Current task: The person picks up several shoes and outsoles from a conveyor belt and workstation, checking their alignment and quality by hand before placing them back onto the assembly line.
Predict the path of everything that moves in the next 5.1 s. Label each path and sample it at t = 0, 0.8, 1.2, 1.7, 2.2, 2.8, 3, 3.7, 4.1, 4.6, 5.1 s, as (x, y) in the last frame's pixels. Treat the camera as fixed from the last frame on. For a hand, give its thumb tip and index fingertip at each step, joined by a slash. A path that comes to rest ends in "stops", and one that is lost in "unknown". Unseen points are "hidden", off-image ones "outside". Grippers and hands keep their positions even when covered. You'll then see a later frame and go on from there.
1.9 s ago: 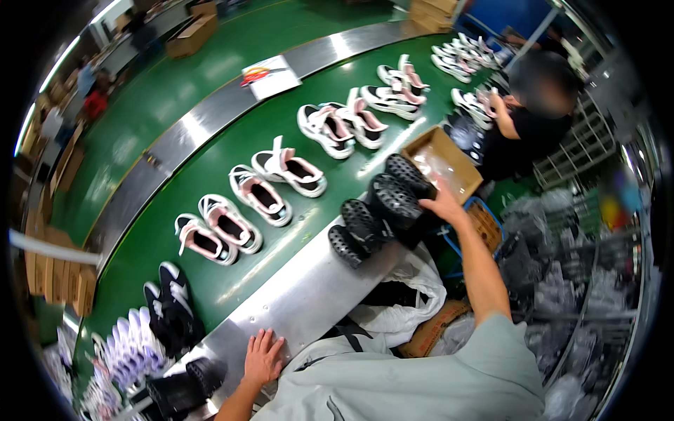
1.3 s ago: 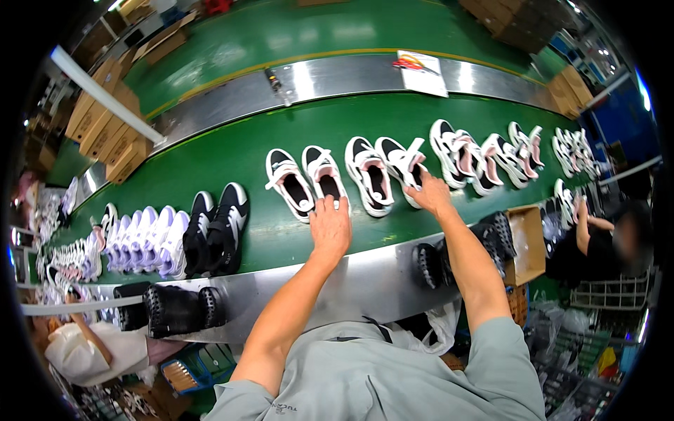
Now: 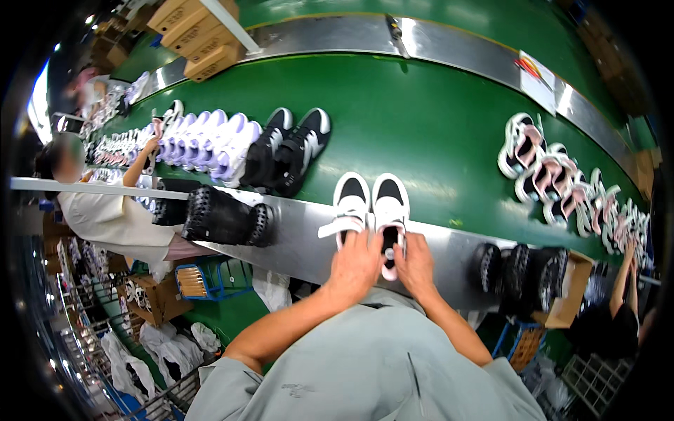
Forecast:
black and white sneaker with pink lining: (351, 208) (365, 225) (365, 225) (365, 225) (365, 225) (365, 225) (365, 225) (371, 221) (407, 229) stops
black and white sneaker with pink lining: (390, 219) (408, 233) (416, 246) (419, 246) (420, 244) (431, 245) (433, 249) (428, 242) (447, 243) stops
black perforated shoe insert: (546, 278) (546, 278) (551, 282) (514, 284) (427, 286) (434, 263) (432, 259) hidden hidden hidden hidden
black perforated shoe insert: hidden hidden hidden hidden hidden hidden hidden hidden (196, 224) (203, 220) (344, 230)
left hand: (382, 263)/(381, 231) (420, 225)/(409, 232) (421, 235)/(411, 240) (426, 236)/(416, 240) (434, 238)/(430, 245) (446, 250)/(437, 250) (428, 265)/(437, 221) (385, 284)/(379, 263) (275, 254)/(260, 245) (212, 237)/(193, 233) (306, 275)/(296, 256)
right hand: (395, 248)/(405, 232) (419, 252)/(427, 246) (552, 304)/(562, 308) (506, 315)/(513, 320) (433, 302)/(440, 311) (424, 272)/(435, 272) (431, 279)/(449, 269) (432, 254)/(444, 255) (433, 283)/(443, 285) (383, 278)/(392, 277) (334, 262)/(347, 233)

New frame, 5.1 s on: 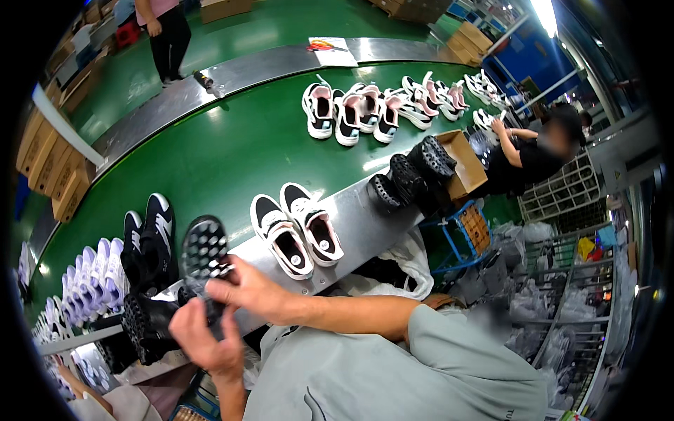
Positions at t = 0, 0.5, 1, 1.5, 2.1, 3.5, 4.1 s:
black and white sneaker with pink lining: (280, 236) (280, 230) (275, 233) (266, 230) (279, 242) (270, 260) (281, 260)
black perforated shoe insert: (205, 258) (301, 279) (302, 247) hidden hidden hidden hidden
left hand: (212, 317)/(190, 305) (279, 247)/(277, 243) (289, 226)/(281, 233) (274, 233)/(268, 245) (271, 265)/(258, 246) (290, 288)/(288, 281) (288, 290)/(273, 277)
right hand: (216, 286)/(217, 264) (310, 295)/(327, 274) (307, 259)/(318, 252) (280, 260)/(280, 253) (290, 246)/(291, 236) (299, 248)/(293, 255) (287, 251)/(287, 249)

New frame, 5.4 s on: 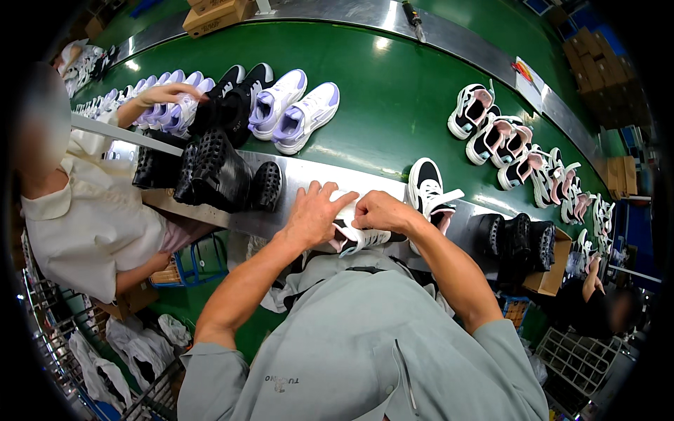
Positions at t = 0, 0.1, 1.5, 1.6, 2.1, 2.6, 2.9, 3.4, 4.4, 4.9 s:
black and white sneaker with pink lining: (360, 232) (360, 233) (348, 194) (348, 194) (348, 194) (348, 194) (348, 194) (348, 194) (348, 194) (364, 194)
black and white sneaker with pink lining: (430, 200) (430, 200) (437, 209) (441, 213) (451, 211) (440, 209) (433, 207) (433, 215) (424, 205) (397, 197)
left hand: (329, 224)/(353, 199) (329, 225)/(348, 198) (411, 233)/(404, 221) (407, 225)/(400, 215) (416, 229)/(421, 219) (415, 238)/(420, 229) (414, 228)/(399, 226) (405, 217)/(396, 225) (411, 227)/(402, 227) (368, 253)/(386, 234)
right hand: (355, 224)/(364, 222) (355, 224)/(364, 223) (424, 229)/(438, 223) (427, 225)/(443, 214) (427, 230)/(437, 227) (411, 231)/(412, 236) (408, 232)/(407, 233) (435, 206)/(434, 214) (413, 226)/(411, 232) (402, 223)/(407, 200)

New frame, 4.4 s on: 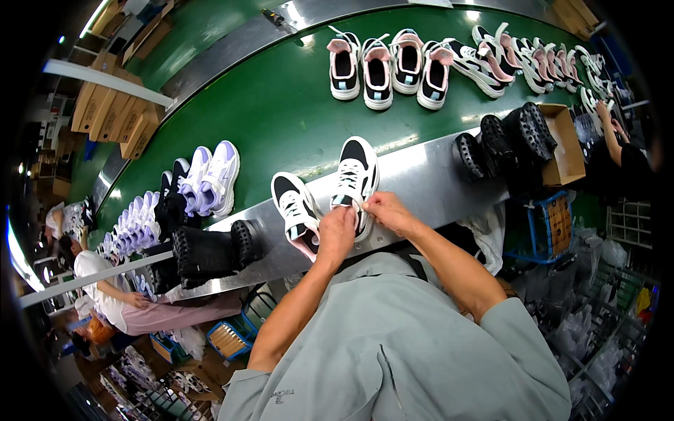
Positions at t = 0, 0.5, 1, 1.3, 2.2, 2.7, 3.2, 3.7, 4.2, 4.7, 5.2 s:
black and white sneaker with pink lining: (297, 214) (297, 211) (257, 133) (277, 118) stops
black and white sneaker with pink lining: (354, 184) (326, 195) (290, 131) (306, 124) stops
black and white sneaker with pink lining: (344, 65) (344, 65) (344, 65) (344, 65) (343, 159) (354, 177) stops
black and white sneaker with pink lining: (377, 74) (377, 74) (377, 74) (377, 74) (384, 154) (407, 162) (412, 165) (407, 165) (402, 155) (397, 153) (417, 163)
black and white sneaker with pink lining: (435, 75) (435, 75) (432, 61) (439, 58) (449, 65) stops
black perforated shoe insert: hidden hidden hidden hidden (533, 137) (533, 137) (530, 138) (547, 130) (418, 198) (425, 187) (432, 184)
left hand: (353, 213)/(348, 217) (335, 256)/(340, 230) (288, 168)/(282, 154) (339, 123)/(340, 96) (381, 195)/(375, 173) (391, 165)/(389, 159) (397, 165)/(394, 162) (398, 161)/(390, 164) (402, 161)/(399, 156) (401, 155)/(405, 154) (424, 165)/(431, 162)
right hand: (365, 206)/(369, 212) (347, 212)/(339, 189) (407, 98)/(411, 76) (432, 79)/(437, 70) (400, 206)/(399, 195) (557, 151)/(566, 151) (546, 141)/(558, 146) (545, 155)/(557, 152) (439, 214)/(448, 202) (443, 209)/(453, 194) (434, 182)/(448, 184)

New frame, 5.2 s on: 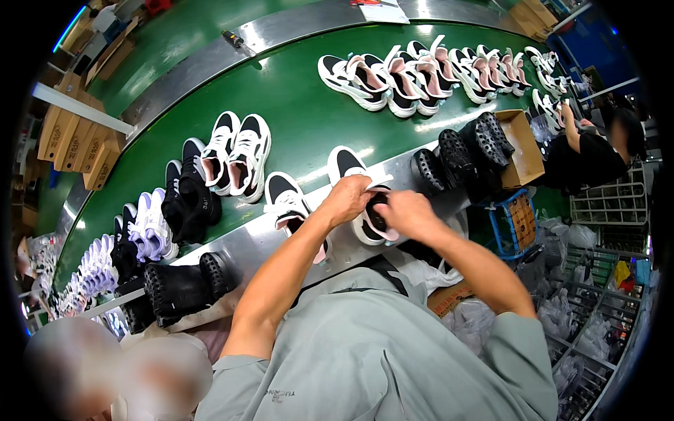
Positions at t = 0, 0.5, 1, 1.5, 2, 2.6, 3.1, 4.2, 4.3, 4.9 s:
black and white sneaker with pink lining: (292, 212) (292, 212) (292, 212) (297, 207) (328, 193) (328, 193) (328, 193) (328, 204) stops
black and white sneaker with pink lining: (358, 193) (351, 175) (371, 178) stops
black perforated shoe insert: (377, 210) (376, 199) (375, 190) hidden hidden hidden hidden hidden hidden hidden
black perforated shoe insert: hidden hidden hidden hidden (162, 295) (154, 306) (312, 250) (336, 216) (340, 218) hidden
left hand: (367, 192)/(374, 189) (364, 188)/(374, 182) (371, 201)/(346, 169) (358, 222)/(336, 205) (298, 242)/(287, 231) (171, 320)/(157, 326) (297, 241)/(276, 209) (333, 196)/(328, 199) (333, 200)/(327, 202) (316, 228)/(302, 216)
right hand: (377, 209)/(393, 209) (362, 202)/(367, 193) (378, 197)/(388, 185) (378, 187)/(389, 181) (379, 205)/(392, 196) (331, 242)/(337, 239) (309, 255)/(303, 243) (348, 222)/(349, 217) (342, 214)/(345, 212) (344, 210)/(332, 209)

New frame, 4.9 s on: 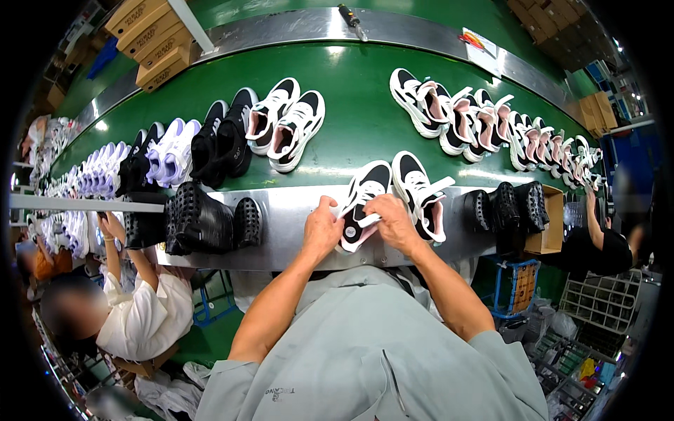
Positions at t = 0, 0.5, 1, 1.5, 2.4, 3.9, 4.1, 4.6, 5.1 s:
black and white sneaker with pink lining: (364, 203) (374, 202) (370, 210) (365, 227) (368, 239) (410, 207) stops
black and white sneaker with pink lining: (419, 196) (419, 196) (419, 196) (419, 196) (419, 196) (434, 199) (426, 204) stops
left hand: (340, 221)/(332, 205) (368, 232)/(369, 224) (358, 247)/(363, 233) (344, 246)/(342, 224) (335, 243)/(347, 216) (426, 226)/(435, 215) (415, 228)/(421, 221) (420, 230)/(412, 226) (416, 219)/(407, 224)
right hand: (377, 216)/(366, 211) (391, 201)/(384, 211) (378, 213)/(373, 206) (375, 211)/(375, 216) (358, 227)/(365, 225) (422, 228)/(423, 237) (422, 230)/(422, 235) (409, 229)/(410, 232) (436, 198)/(436, 206)

